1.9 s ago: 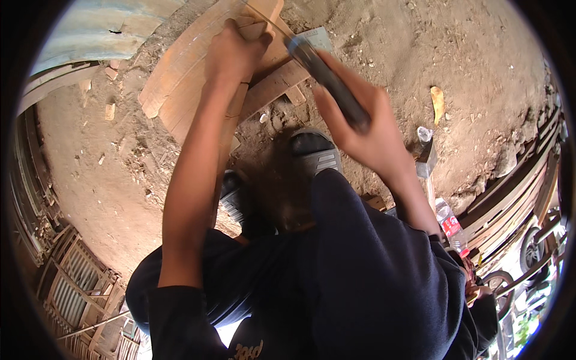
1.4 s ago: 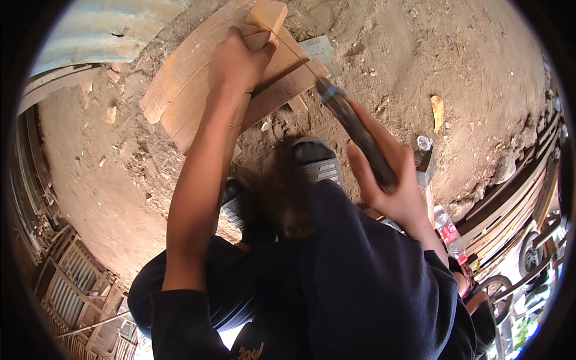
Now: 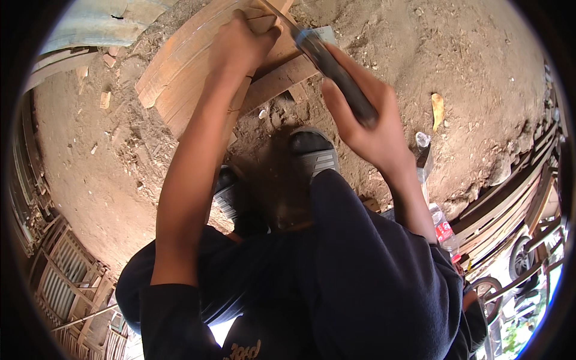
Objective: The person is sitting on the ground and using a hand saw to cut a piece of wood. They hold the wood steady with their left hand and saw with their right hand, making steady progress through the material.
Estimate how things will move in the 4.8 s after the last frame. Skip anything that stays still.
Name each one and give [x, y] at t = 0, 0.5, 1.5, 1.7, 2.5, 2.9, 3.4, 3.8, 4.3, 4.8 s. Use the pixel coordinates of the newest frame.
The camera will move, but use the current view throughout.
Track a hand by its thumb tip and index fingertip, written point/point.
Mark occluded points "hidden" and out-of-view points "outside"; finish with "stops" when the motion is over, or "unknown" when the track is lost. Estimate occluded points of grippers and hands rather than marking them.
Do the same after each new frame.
hand saw with black handle and blue band: [303, 38] [311, 56] [345, 96] [310, 39] [309, 31] [314, 37] [304, 38] [305, 33] [317, 55] [344, 91]
right hand: [329, 90]/[330, 49] [337, 115]/[335, 71] [359, 139]/[364, 99] [333, 90]/[335, 55] [336, 86]/[335, 53] [338, 94]/[341, 62] [329, 93]/[333, 56] [328, 81]/[329, 47] [344, 109]/[347, 70] [362, 138]/[366, 92]

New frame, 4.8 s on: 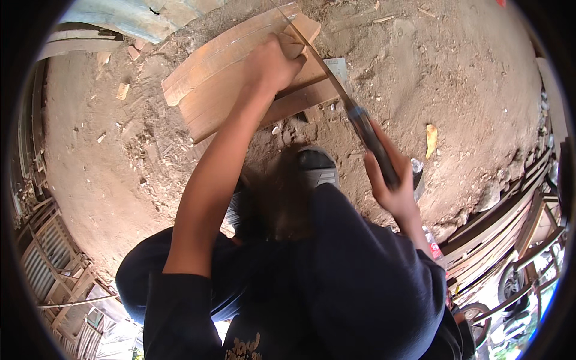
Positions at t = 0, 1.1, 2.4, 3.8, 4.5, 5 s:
hand saw with black handle and blue band: [355, 112] [323, 62] [384, 87] [352, 128] [352, 145] [345, 139]
long notched wooden strip: [265, 106] [260, 103] [228, 93] [220, 69] stops
left hand: [302, 54]/[275, 41] [298, 57]/[271, 47] [287, 78]/[265, 42] [303, 79]/[273, 51] [302, 76]/[278, 54] [304, 79]/[279, 55]
right hand: [366, 152]/[372, 115] [338, 107]/[340, 80] [396, 129]/[394, 103] [361, 174]/[367, 142] [356, 189]/[367, 153] [350, 188]/[363, 151]

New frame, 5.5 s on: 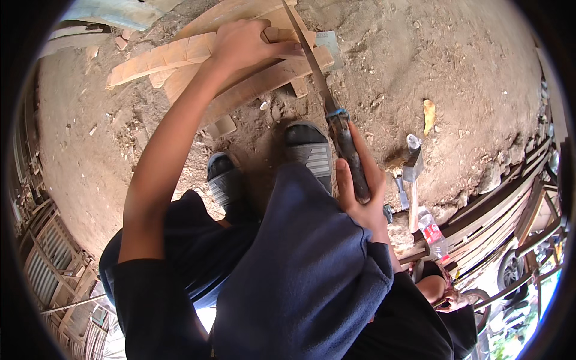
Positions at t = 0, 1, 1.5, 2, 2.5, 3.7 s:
hand saw with black handle and blue band: [336, 113] [334, 111] [347, 124] [337, 106] [342, 115] [349, 124]
left hand: [286, 50]/[264, 33] [284, 52]/[262, 34] [284, 44]/[266, 26] [282, 45]/[266, 32] [297, 49]/[260, 44] [299, 50]/[266, 41]
right hand: [339, 160]/[354, 123] [340, 159]/[352, 121] [351, 167]/[365, 129] [346, 157]/[357, 120] [351, 161]/[363, 123] [356, 172]/[365, 139]

